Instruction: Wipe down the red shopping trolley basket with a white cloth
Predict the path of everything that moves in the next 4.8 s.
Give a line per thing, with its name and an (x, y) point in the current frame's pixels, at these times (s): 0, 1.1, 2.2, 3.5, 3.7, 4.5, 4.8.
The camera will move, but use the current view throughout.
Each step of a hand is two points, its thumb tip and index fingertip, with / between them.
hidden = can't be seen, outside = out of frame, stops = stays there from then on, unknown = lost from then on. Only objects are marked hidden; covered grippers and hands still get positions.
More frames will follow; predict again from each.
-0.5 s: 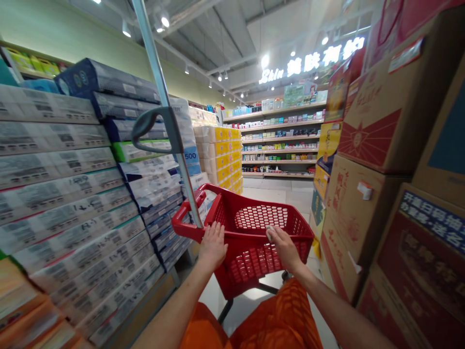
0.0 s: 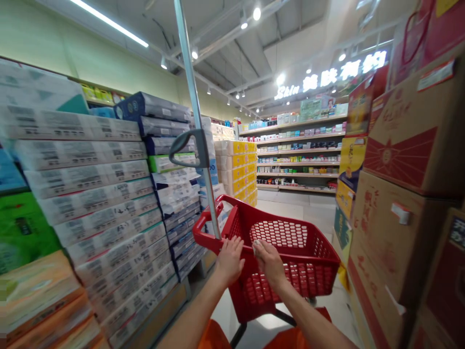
white cloth: (256, 247) (206, 178) (231, 271) (268, 246) (244, 241) (265, 251) (276, 265)
left hand: (238, 256)/(240, 239) (207, 254)/(207, 231) (207, 253)/(210, 231) (227, 252)/(235, 237) (227, 251)/(236, 236) (241, 255)/(245, 238) (260, 269)/(263, 252)
right hand: (260, 254)/(254, 245) (210, 197)/(200, 194) (243, 275)/(231, 271) (271, 254)/(261, 242) (256, 253)/(245, 243) (270, 270)/(260, 261) (283, 273)/(273, 265)

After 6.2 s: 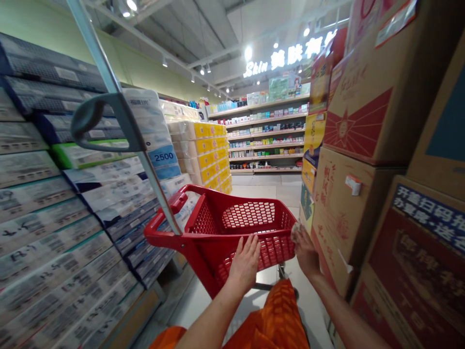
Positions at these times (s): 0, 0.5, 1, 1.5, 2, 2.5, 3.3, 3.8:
white cloth: (296, 233) (294, 237) (270, 255) (247, 259) (224, 250) (188, 239) (230, 230) (259, 226)
left hand: (257, 265)/(260, 243) (238, 265)/(241, 243) (237, 273)/(238, 249) (218, 278)/(221, 255) (196, 288)/(206, 261) (176, 296)/(184, 264) (189, 260)/(194, 236) (200, 256)/(204, 234)
right hand: (298, 245)/(293, 232) (299, 248)/(291, 234) (275, 257)/(264, 247) (253, 264)/(239, 258) (233, 261)/(220, 255) (195, 260)/(184, 253) (228, 238)/(220, 231) (254, 234)/(247, 226)

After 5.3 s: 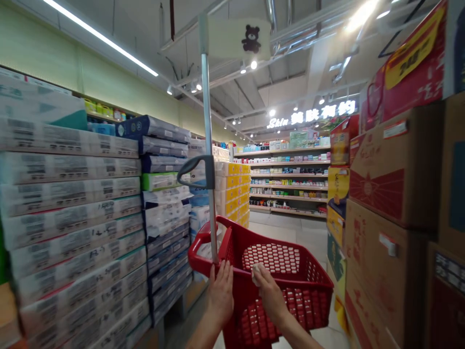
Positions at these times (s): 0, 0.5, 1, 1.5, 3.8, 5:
white cloth: hidden (215, 210) (206, 219) (222, 315) (294, 278) (238, 267)
left hand: (229, 291)/(232, 266) (198, 282)/(203, 256) (194, 285)/(199, 258) (195, 287)/(199, 261) (225, 296)/(232, 269) (210, 287)/(211, 265)

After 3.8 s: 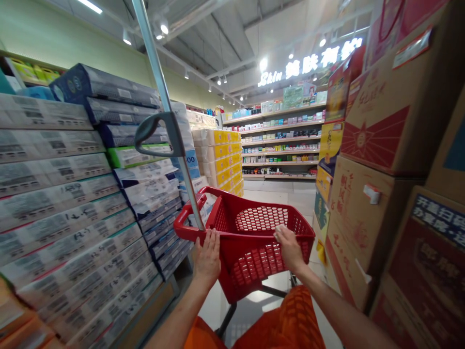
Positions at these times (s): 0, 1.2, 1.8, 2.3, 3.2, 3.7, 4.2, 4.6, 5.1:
red shopping trolley: (248, 242) (248, 247) (243, 234) (238, 239) (238, 237) (240, 238) (245, 247) (235, 248) (223, 242)
white cloth: (280, 233) (224, 230) (257, 229) (255, 231) (213, 223) (210, 220) (241, 224) (219, 230) (210, 226)
left hand: (214, 255)/(219, 233) (197, 251)/(196, 232) (236, 251)/(227, 235) (237, 237)/(225, 220) (214, 228)/(219, 219) (222, 225)/(226, 218) (242, 230)/(245, 224) (226, 232)/(228, 228) (218, 232)/(221, 222)
right hand: (282, 237)/(277, 230) (229, 240)/(219, 232) (258, 241)/(253, 228) (268, 241)/(253, 230) (259, 227)/(258, 216) (260, 228)/(258, 214) (264, 233)/(262, 216) (256, 239)/(254, 221) (244, 230)/(244, 216)

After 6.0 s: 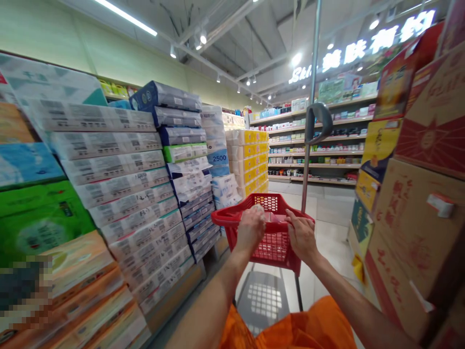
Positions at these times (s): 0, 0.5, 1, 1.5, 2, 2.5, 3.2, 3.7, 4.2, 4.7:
white cloth: (259, 211) (270, 213) (276, 213) (269, 216) (255, 213) (255, 212) (254, 211) (259, 211) (245, 211) (256, 210)
left hand: (264, 221)/(267, 212) (271, 223)/(273, 214) (273, 225)/(275, 214) (268, 226)/(270, 216) (258, 224)/(260, 215) (260, 224)/(262, 214) (262, 224)/(263, 214) (265, 222)/(267, 213) (254, 220)/(255, 212) (265, 221)/(268, 214)
right hand: (291, 224)/(286, 209) (293, 224)/(287, 209) (286, 220)/(281, 207) (288, 223)/(282, 210) (285, 224)/(278, 218) (286, 224)/(278, 218) (285, 225)/(278, 219) (287, 224)/(279, 218) (288, 224)/(279, 219) (291, 222)/(283, 218)

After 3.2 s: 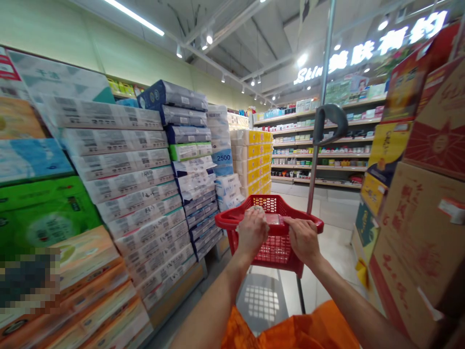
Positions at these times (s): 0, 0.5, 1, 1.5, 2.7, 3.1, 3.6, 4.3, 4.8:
white cloth: (259, 211) (265, 212) (250, 211) (261, 210) (258, 218) (266, 215) (263, 230) (289, 230) (294, 230)
left hand: (267, 224)/(269, 214) (271, 223)/(273, 214) (259, 220)/(261, 212) (270, 222)/(274, 215) (263, 220)/(265, 211) (268, 223)/(270, 214) (263, 226)/(264, 221) (287, 224)/(291, 218) (289, 228)/(294, 219)
right hand: (291, 226)/(283, 220) (292, 225)/(285, 219) (293, 226)/(285, 220) (297, 223)/(289, 219) (296, 224)/(289, 215) (297, 224)/(291, 213) (314, 216)/(308, 213) (309, 217)/(302, 211) (328, 214)/(322, 213)

